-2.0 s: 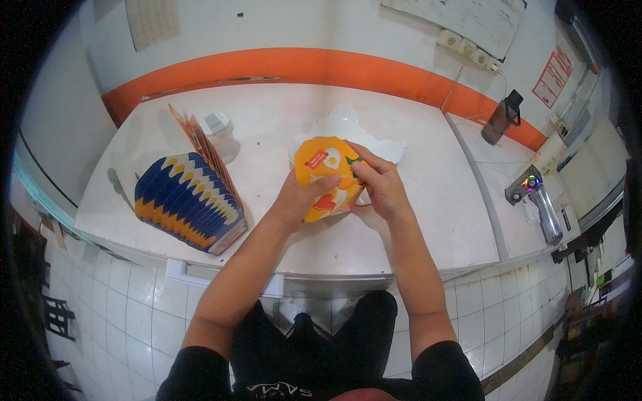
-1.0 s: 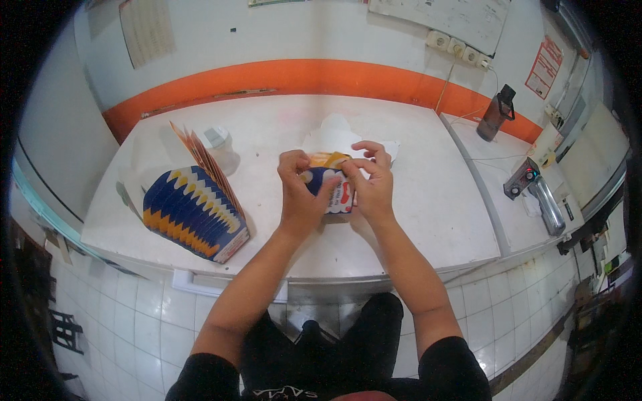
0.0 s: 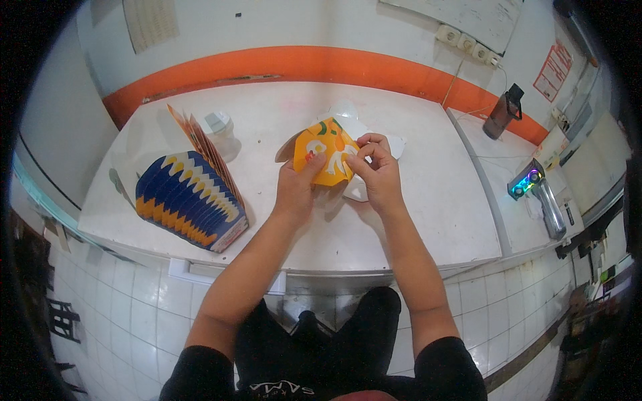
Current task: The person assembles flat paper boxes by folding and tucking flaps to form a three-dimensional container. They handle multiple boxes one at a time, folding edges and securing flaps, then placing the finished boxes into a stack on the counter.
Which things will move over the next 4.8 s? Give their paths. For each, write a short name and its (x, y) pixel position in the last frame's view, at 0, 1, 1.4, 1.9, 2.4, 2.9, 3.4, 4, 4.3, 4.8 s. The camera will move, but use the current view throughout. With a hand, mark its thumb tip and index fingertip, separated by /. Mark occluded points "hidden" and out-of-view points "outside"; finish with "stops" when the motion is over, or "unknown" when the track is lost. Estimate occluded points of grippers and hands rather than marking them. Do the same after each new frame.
colorful printed paper food box: (324, 153) (326, 147) (330, 166) (354, 144) (348, 154) (363, 155) (357, 158) (358, 157) (365, 148) (359, 108)
left hand: (323, 154)/(324, 146) (347, 174)/(342, 156) (336, 169)/(333, 154) (341, 160)/(310, 137) (359, 195)/(300, 126) (355, 191)/(316, 122) (351, 193)/(320, 122) (344, 181)/(315, 128) (342, 173)/(299, 126) (132, 235)/(97, 218)
right hand: (346, 159)/(356, 165) (344, 160)/(357, 152) (341, 175)/(354, 126) (361, 161)/(392, 117) (359, 196)/(361, 141) (391, 169)/(372, 146) (382, 173)/(359, 153) (375, 177)/(361, 153) (373, 175)/(366, 148) (370, 165)/(367, 103)

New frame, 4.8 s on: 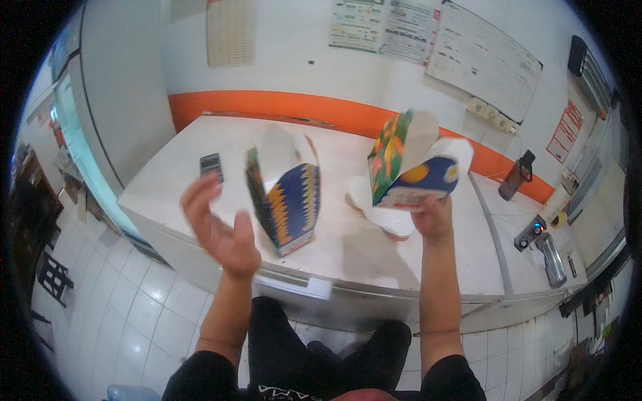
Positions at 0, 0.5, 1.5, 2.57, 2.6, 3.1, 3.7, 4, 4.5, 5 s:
colorful printed paper food box: (415, 165) (283, 101) (303, 147) (286, 167) (285, 166) (284, 159) stops
colorful printed paper food box: (379, 209) (379, 209) (379, 209) (379, 209) (379, 209) (379, 209) (390, 208) (389, 208) (395, 199) (395, 198)
left hand: (251, 210)/(223, 186) (264, 169)/(256, 141) (288, 193)/(259, 140) (308, 205)/(248, 148) (308, 203)/(248, 147) (300, 209)/(240, 156) (372, 206)/(366, 180) (360, 196)/(353, 180) (363, 191)/(359, 173) (361, 189)/(356, 187)
right hand: (419, 203)/(418, 163) (287, 125)/(298, 78) (281, 137)/(278, 137) (288, 195)/(278, 177) (288, 194)/(278, 177) (281, 134)/(272, 124) (412, 202)/(433, 199) (419, 195)/(426, 193) (429, 189)/(428, 193) (426, 189)/(428, 191)

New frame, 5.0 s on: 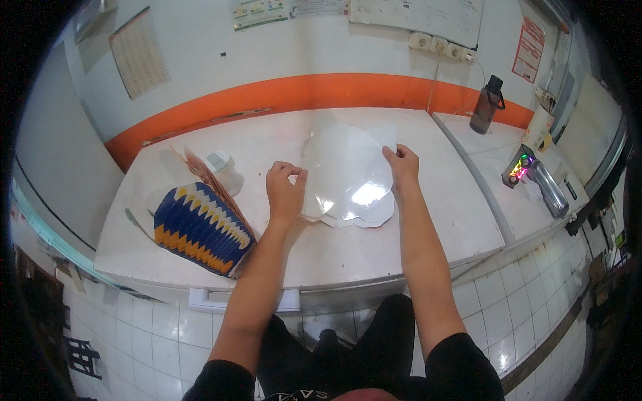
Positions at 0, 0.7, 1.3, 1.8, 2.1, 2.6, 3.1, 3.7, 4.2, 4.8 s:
colorful printed paper food box: (348, 170) (342, 161) (354, 157) (317, 158) (332, 176) (339, 235) (311, 323) (314, 359) (301, 359) (352, 323)
left hand: (304, 173)/(299, 172) (293, 164)/(297, 166) (305, 165)/(287, 149) (302, 166)/(311, 156) (328, 179)/(326, 173) (333, 227)/(317, 195) (304, 323)/(292, 303) (301, 355)/(309, 331) (294, 367)/(294, 331) (333, 355)/(334, 349)
right hand: (384, 149)/(386, 149) (384, 149)/(388, 149) (399, 139)/(399, 141) (323, 169)/(325, 137) (356, 146)/(358, 135) (370, 194)/(371, 194) (329, 288)/(333, 282) (337, 339)/(326, 337) (312, 344)/(304, 332) (339, 351)/(342, 334)

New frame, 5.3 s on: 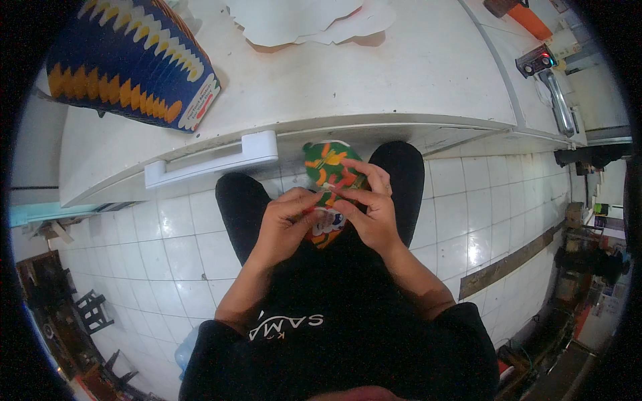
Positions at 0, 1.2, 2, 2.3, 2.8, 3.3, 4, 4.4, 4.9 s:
colorful printed paper food box: (331, 190) (307, 190) (311, 189) (316, 205) (359, 182) (326, 232) (327, 231) (317, 221) (335, 197)
left hand: (320, 216)/(326, 196) (314, 200)/(317, 191) (326, 210)/(323, 194) (321, 209)/(321, 193) (333, 226)/(332, 213) (331, 214)/(312, 189) (325, 219)/(329, 212) (321, 219)/(321, 203) (321, 231)/(320, 218)
right hand: (333, 208)/(335, 193) (335, 202)/(347, 206) (323, 201)/(338, 163) (335, 209)/(343, 160) (395, 188)/(422, 170) (347, 217)/(346, 200) (356, 215)/(345, 214) (344, 214)/(332, 190) (357, 185)/(358, 169)

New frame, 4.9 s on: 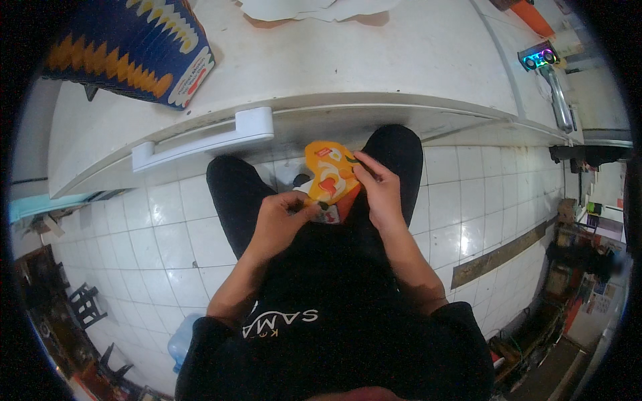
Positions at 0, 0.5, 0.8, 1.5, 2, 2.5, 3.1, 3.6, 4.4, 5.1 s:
colorful printed paper food box: (331, 180) (312, 203) (316, 176) (312, 180) (312, 191) (312, 165) hidden hidden hidden hidden
left hand: (316, 216)/(315, 202) (313, 195)/(291, 176) (330, 206)/(309, 182) (313, 186)/(313, 176) (319, 194)/(314, 182) (324, 244)/(247, 158) unknown
right hand: (354, 169)/(355, 152) (326, 189)/(326, 185) (343, 172)/(344, 176) (332, 186)/(341, 188) (323, 202)/(332, 153) (345, 214)/(347, 128) unknown

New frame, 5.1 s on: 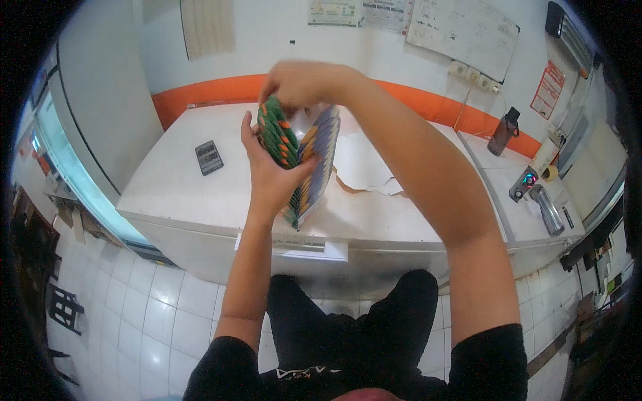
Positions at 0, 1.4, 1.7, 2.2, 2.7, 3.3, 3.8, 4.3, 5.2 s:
colorful printed paper food box: (299, 128) (295, 116) stops
colorful printed paper food box: (361, 165) (364, 126) (380, 147) (389, 170) (381, 225) (375, 282) (389, 315) (396, 296) (412, 230)
left hand: (313, 159)/(245, 117) (362, 135)/(362, 130) (374, 145)/(373, 142) (381, 161)/(369, 142) (379, 219)/(378, 208) (379, 268)/(378, 252) (393, 300)/(390, 281) (391, 281)/(386, 263) (399, 260)/(402, 246)
right hand: (270, 111)/(265, 102) (380, 178)/(374, 149) (401, 144)/(397, 136) (407, 146)/(404, 146) (407, 201)/(406, 191) (401, 265)/(397, 256) (420, 299)/(411, 286) (406, 278)/(401, 276) (402, 256)/(408, 231)

